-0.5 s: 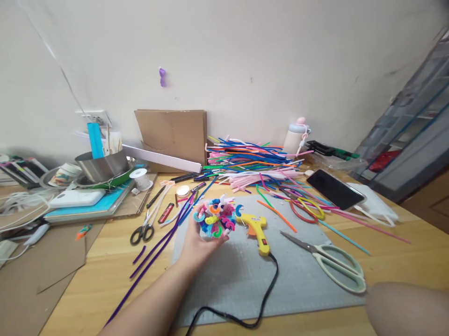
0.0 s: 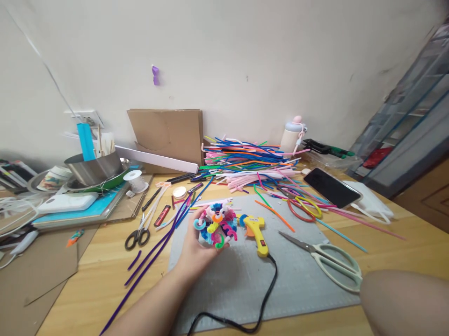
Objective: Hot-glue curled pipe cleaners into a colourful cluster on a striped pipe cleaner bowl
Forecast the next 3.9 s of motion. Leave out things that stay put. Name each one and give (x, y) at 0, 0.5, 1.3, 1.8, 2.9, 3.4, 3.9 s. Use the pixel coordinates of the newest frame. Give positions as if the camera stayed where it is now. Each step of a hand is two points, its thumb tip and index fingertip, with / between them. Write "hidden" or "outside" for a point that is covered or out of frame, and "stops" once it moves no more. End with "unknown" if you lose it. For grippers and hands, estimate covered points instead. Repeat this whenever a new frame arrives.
colourful striped pipe cleaner bowl: (217, 226) (218, 226) (230, 232) stops
left hand: (226, 242)/(207, 208) (227, 245)/(208, 209) (237, 256)/(225, 225) (233, 251)/(226, 234) (235, 253)/(215, 216) (232, 251)/(229, 234) (232, 251)/(216, 212)

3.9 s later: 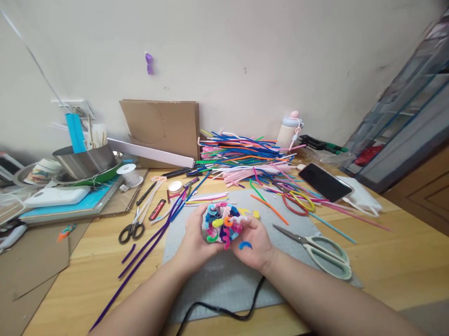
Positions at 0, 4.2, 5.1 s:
colourful striped pipe cleaner bowl: (223, 225) (209, 230) (220, 226)
left hand: (226, 243)/(211, 205) (214, 246)/(201, 223) (222, 256)/(197, 212)
right hand: (237, 219)/(228, 207) (265, 201)/(264, 190) (235, 206)/(218, 209)

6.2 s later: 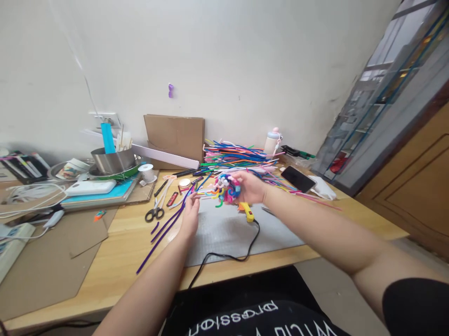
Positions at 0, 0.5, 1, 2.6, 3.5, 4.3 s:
colourful striped pipe cleaner bowl: (228, 189) (216, 211) stops
white spool of clear bead string: (147, 173) (147, 173) (147, 173) hidden (251, 239) (251, 230)
left hand: (200, 202)/(198, 192) (222, 220)/(216, 203) (220, 230)/(208, 203) unknown
right hand: (231, 178)/(219, 179) (225, 205)/(217, 205) (252, 220)/(239, 216) (250, 218)/(242, 208) (253, 210)/(238, 224) (258, 219)/(240, 221)

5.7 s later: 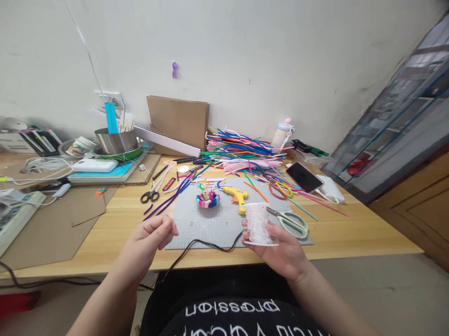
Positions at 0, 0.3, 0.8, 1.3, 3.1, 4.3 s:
white spool of clear bead string: (258, 225) (260, 227) (248, 238) (215, 228) (232, 227) (232, 227)
large pale green scissors: (288, 220) (288, 220) (288, 220) (288, 220) (294, 239) (259, 240)
left hand: (173, 221)/(175, 237) (175, 221)/(169, 243) (197, 217)/(198, 208) (197, 216)/(193, 195) (233, 217)/(234, 220) (240, 216)/(238, 223)
right hand: (267, 225)/(253, 213) (267, 227)/(256, 217) (247, 240)/(244, 225) (217, 226)/(219, 212) (295, 249)/(279, 244) (251, 249)/(259, 246)

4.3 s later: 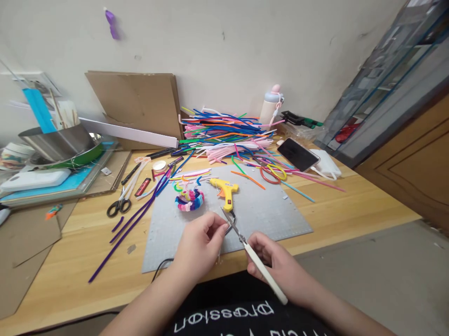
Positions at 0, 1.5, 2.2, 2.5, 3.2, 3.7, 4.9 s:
white spool of clear bead string: (216, 252) (216, 252) (210, 245) (209, 244) (213, 240) (209, 240) hidden
large pale green scissors: (253, 255) (273, 203) (276, 207) stops
left hand: (226, 225)/(225, 233) (231, 205)/(226, 210) (221, 237)/(218, 220) (210, 247)/(214, 239) (211, 238)/(213, 239) (206, 246)/(208, 246) unknown
right hand: (243, 266)/(253, 258) (265, 207)/(265, 205) (224, 233)/(225, 234) (229, 229)/(231, 229) (248, 226)/(249, 226) (230, 225)/(233, 227) (203, 219)/(194, 216)

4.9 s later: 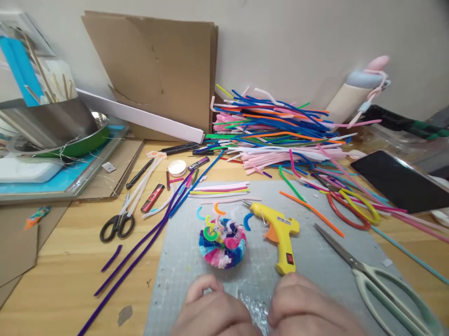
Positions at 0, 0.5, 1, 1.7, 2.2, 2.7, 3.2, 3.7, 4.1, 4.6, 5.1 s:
white spool of clear bead string: hidden (270, 324) outside outside outside outside outside outside outside outside outside
large pale green scissors: (368, 280) (368, 280) (368, 280) (368, 280) (368, 280) (368, 280) (368, 280) (396, 295) outside outside outside

